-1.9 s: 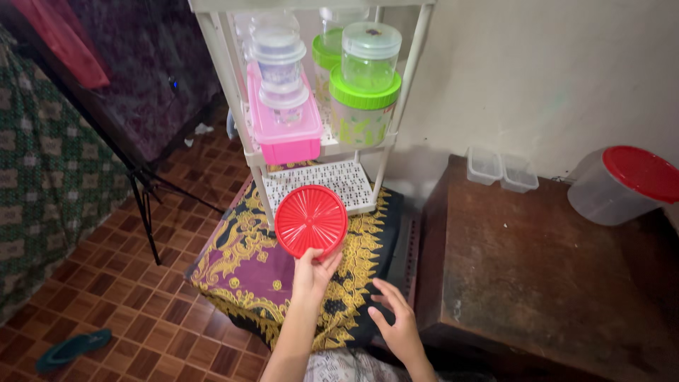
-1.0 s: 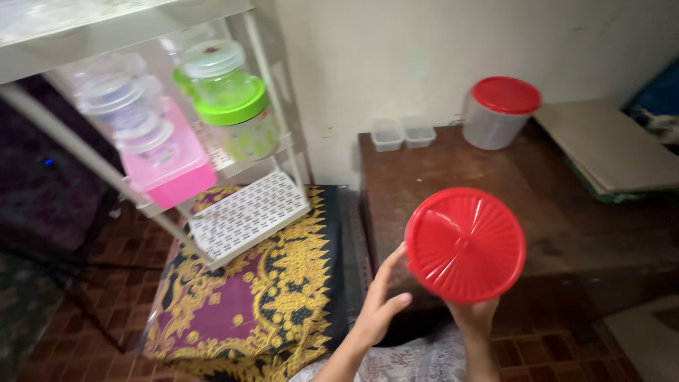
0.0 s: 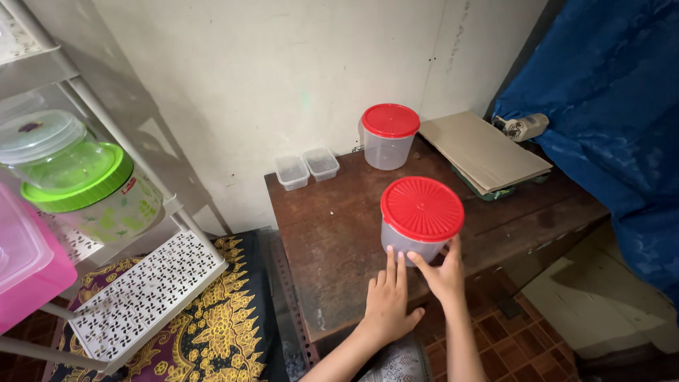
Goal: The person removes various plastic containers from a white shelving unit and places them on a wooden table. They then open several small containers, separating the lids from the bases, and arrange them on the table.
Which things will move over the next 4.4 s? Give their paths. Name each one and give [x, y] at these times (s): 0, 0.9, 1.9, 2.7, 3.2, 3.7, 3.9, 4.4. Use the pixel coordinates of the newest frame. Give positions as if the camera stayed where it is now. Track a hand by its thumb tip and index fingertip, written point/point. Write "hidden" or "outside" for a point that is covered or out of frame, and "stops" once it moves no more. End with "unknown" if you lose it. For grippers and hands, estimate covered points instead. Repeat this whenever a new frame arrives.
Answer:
large clear tub with red lid: [420, 220] [435, 158] [420, 140] [416, 136] stops
large clear tub with red lid: [388, 136] [388, 136] [363, 141] [362, 135] [360, 148] stops
left hand: [418, 316]/[396, 256] [389, 190]/[395, 144] [364, 150]/[371, 132] [377, 171]/[371, 127] [388, 236]/[371, 211] [374, 288]/[354, 256] [364, 313]/[337, 279] [245, 344]/[193, 319]
right hand: [410, 253]/[450, 223] [418, 179]/[466, 156] [407, 160]/[449, 135] [409, 178]/[444, 155] [410, 208]/[413, 197] [406, 245]/[414, 226] [408, 253]/[417, 231] [391, 268]/[406, 247]

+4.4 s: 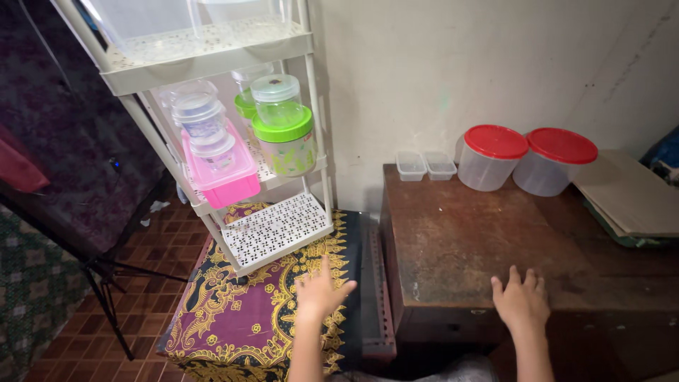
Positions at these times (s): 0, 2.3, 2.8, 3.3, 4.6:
small clear jar with sticker on lid: [277, 100] [278, 105] [355, 182] [475, 214] [487, 207]
small clear jar with sticker on lid: [250, 81] [250, 81] [250, 81] [250, 81] [275, 89]
right hand: [495, 277]/[517, 264] [274, 118]/[263, 95] [361, 204]/[352, 185] [469, 222]/[473, 205] [481, 211]/[488, 198]

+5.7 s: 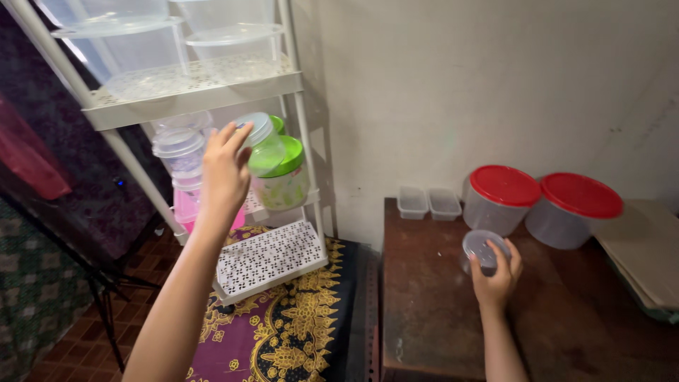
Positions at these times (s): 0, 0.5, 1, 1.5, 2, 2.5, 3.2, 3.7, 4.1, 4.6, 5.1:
small clear jar with sticker on lid: [484, 253] [492, 255] [517, 254] [523, 250] [530, 248] [532, 249] [524, 246] stops
small clear jar with sticker on lid: [260, 140] [415, 260] [460, 256] [480, 243] [487, 238] [489, 240] [480, 237] stops
left hand: [250, 150]/[252, 123] [406, 268]/[422, 253] [448, 272]/[472, 256] [471, 265]/[471, 227] [472, 273]/[473, 242] [470, 277]/[475, 244] [469, 294]/[459, 267] [455, 323]/[446, 288] outside/[337, 352] [276, 380]/[278, 364] outside
right hand: [472, 258]/[488, 243] [485, 263]/[504, 248] [504, 260]/[520, 254] [521, 263]/[527, 255] [520, 266]/[533, 254] [518, 268]/[534, 256] [522, 269]/[533, 254] [513, 268]/[517, 252] [465, 267]/[460, 257] [309, 224]/[317, 195] [274, 184]/[282, 160]

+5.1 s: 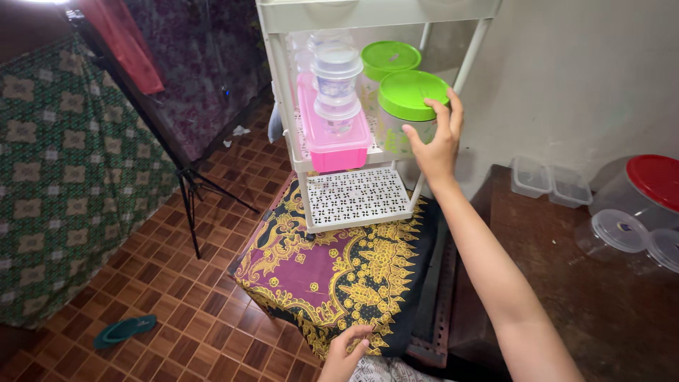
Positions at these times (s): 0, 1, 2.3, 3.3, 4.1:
leaf-print canister with green lid: [411, 112] [432, 142] [533, 336] outside outside
left hand: [367, 342]/[370, 329] [373, 345]/[376, 331] [520, 381]/[490, 300] outside/[660, 357] outside/[646, 355]
right hand: [405, 128]/[428, 102] [424, 172]/[456, 161] [529, 380]/[572, 381] outside outside

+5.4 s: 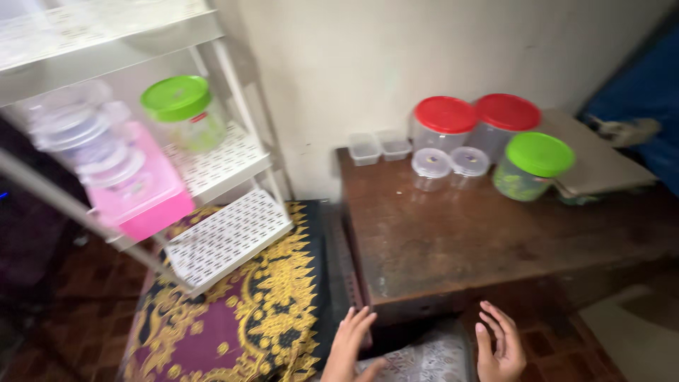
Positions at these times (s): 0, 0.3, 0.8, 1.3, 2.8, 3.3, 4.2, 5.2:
leaf-print canister with green lid: [185, 114] [185, 114] [185, 114] [185, 114] [270, 183] [459, 266] [576, 233] [581, 207]
left hand: [383, 361]/[371, 314] [315, 343]/[296, 312] [258, 324]/[232, 297] [228, 149]/[195, 143] [300, 245]/[245, 217] [446, 318]/[412, 255] [511, 285]/[519, 234] [505, 290]/[515, 254]
right hand: [479, 322]/[490, 306] [433, 303]/[436, 287] [289, 229]/[287, 194] [235, 95]/[250, 100] [299, 201]/[316, 162] [462, 313]/[502, 285] [534, 252]/[582, 239] [563, 222]/[585, 211]

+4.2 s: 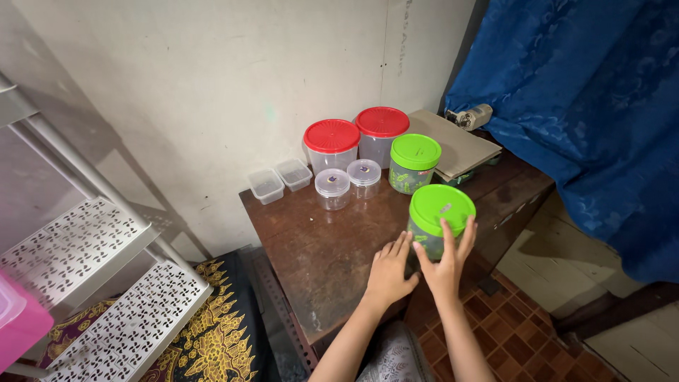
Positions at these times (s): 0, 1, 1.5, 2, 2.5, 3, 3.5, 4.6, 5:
leaf-print canister with green lid: [438, 219] [439, 194] [429, 205] stops
mini lidded cup with blue label: outside outside outside outside outside outside outside [168, 256] [358, 258]
mini lidded cup with blue label: outside outside outside outside outside outside outside [165, 314] [302, 302]
left hand: [415, 278]/[406, 232] [414, 284]/[411, 248] [407, 273]/[400, 236] [399, 270]/[389, 241] [369, 339]/[351, 298] outside outside [170, 343]/[104, 321] [309, 324]/[277, 293]
right hand: [419, 244]/[445, 222] [434, 209]/[444, 196] [403, 238]/[416, 216] [388, 238]/[388, 229] [382, 248]/[382, 240] [310, 254]/[300, 238] outside [183, 284]/[172, 267] [366, 270]/[364, 257]

